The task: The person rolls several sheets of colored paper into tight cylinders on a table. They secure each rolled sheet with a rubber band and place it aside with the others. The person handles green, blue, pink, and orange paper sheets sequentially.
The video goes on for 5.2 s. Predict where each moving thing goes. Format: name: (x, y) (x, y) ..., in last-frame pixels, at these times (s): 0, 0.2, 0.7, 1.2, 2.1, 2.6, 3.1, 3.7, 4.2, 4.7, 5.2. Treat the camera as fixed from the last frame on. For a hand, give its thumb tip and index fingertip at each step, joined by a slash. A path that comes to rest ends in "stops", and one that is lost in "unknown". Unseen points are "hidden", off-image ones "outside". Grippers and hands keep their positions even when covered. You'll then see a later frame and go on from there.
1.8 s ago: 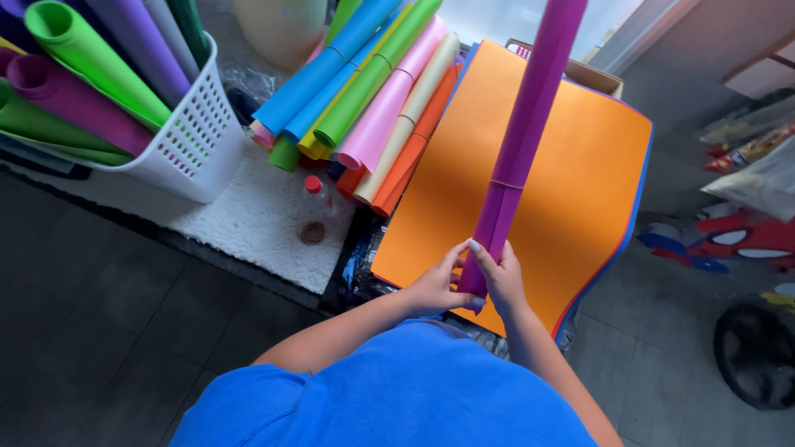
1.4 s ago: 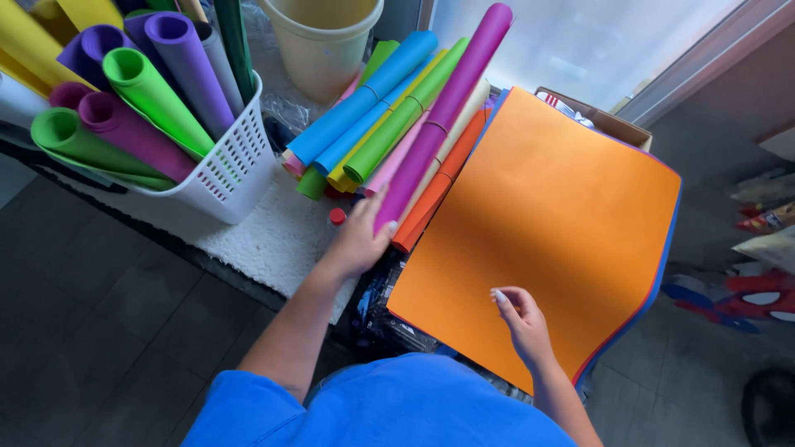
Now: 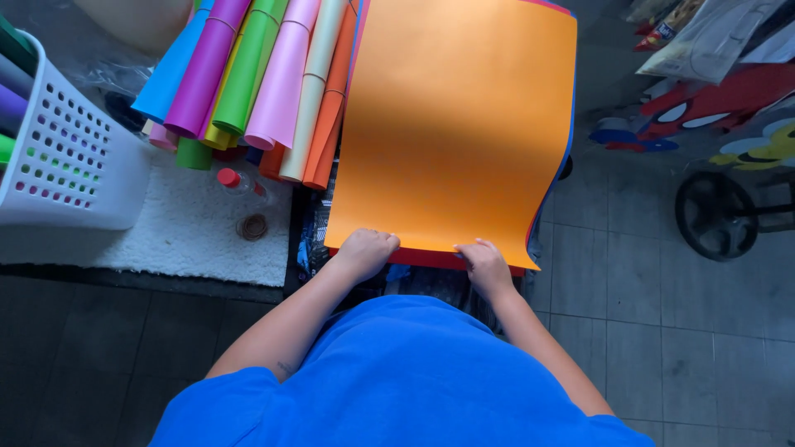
orange paper sheet: (453, 124) (457, 121) (454, 118) (455, 118) (461, 133) (392, 88) (414, 83) (429, 90) (431, 93) (434, 103) (449, 116)
left hand: (386, 250)/(390, 241) (400, 224)/(394, 225) (418, 246)/(427, 199) (418, 213)/(419, 215) (399, 226)/(406, 224) (399, 188)/(399, 200) (391, 199)/(409, 180) (388, 203)/(402, 198) (398, 192)/(405, 187) (400, 205)/(407, 203) (409, 205)/(415, 204)
right hand: (463, 254)/(454, 248) (461, 244)/(460, 231) (455, 242)/(451, 217) (462, 246)/(466, 225) (465, 252)/(460, 231) (494, 183)/(488, 183) (465, 216)/(479, 187) (441, 200)/(463, 202) (462, 217)/(464, 203) (461, 232)/(462, 209) (461, 238)/(455, 222)

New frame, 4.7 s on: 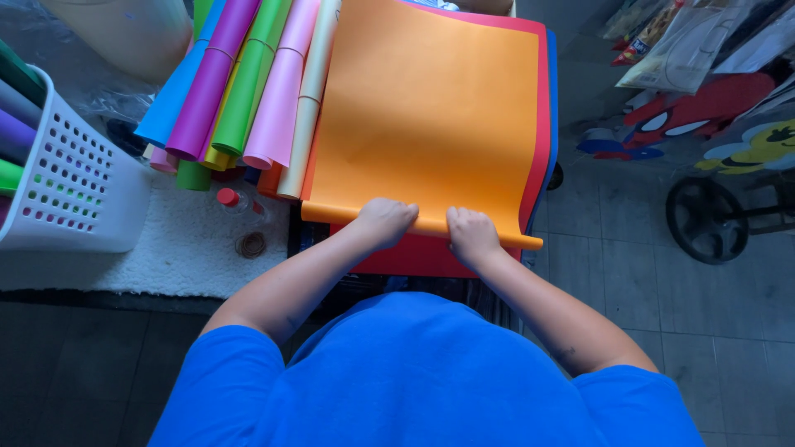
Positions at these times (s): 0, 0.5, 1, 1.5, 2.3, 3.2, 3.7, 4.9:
orange paper sheet: (425, 124) (439, 136) (439, 151) (429, 145) (430, 164) (447, 185) (447, 192) (437, 211)
left hand: (395, 222)/(402, 220) (404, 221)/(409, 221) (403, 234)/(404, 235) (417, 239)/(417, 224) (414, 217)/(422, 210) (409, 241)/(410, 217) (404, 220)/(411, 209) (410, 215)/(416, 201)
right hand: (455, 246)/(455, 224) (455, 252)/(449, 237) (446, 266)/(445, 246) (463, 228)/(458, 223) (466, 242)/(464, 226) (460, 227)/(456, 216) (459, 224)/(465, 218) (467, 223)/(466, 206)

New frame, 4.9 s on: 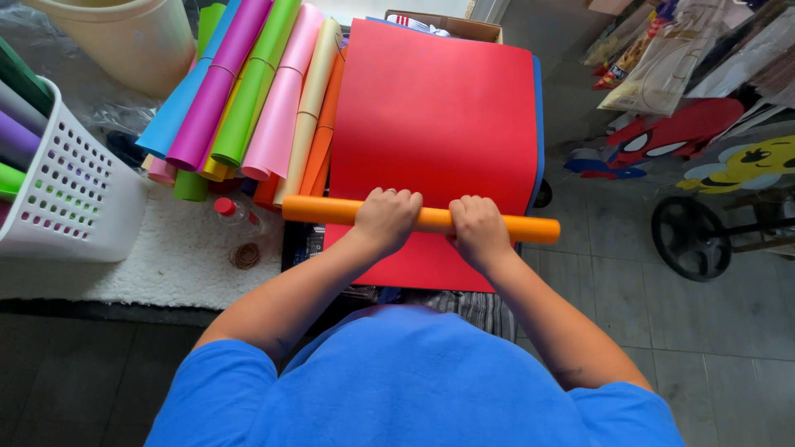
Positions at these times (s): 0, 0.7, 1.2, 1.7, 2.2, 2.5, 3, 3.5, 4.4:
orange paper sheet: (429, 220) (428, 225) (451, 212) (424, 218) (411, 237) (409, 235) (406, 240) (428, 230) (409, 246)
thin tan rubber band: hidden hidden hidden hidden hidden hidden (218, 246) (304, 211) (337, 207)
left hand: (402, 223)/(408, 210) (405, 234)/(409, 215) (301, 157)/(311, 124) (234, 176)/(246, 179) (247, 263)/(244, 255) (242, 260)/(246, 260) (215, 247)/(216, 251) (324, 210)/(298, 186) (338, 236)/(359, 188)
right hand: (457, 231)/(456, 215) (450, 235)/(454, 220) (471, 239)/(483, 223) (446, 250)/(460, 227) (431, 257)/(447, 249) (429, 254)/(441, 245) (428, 258)/(439, 249) (441, 266)/(459, 250) (428, 284)/(432, 266)

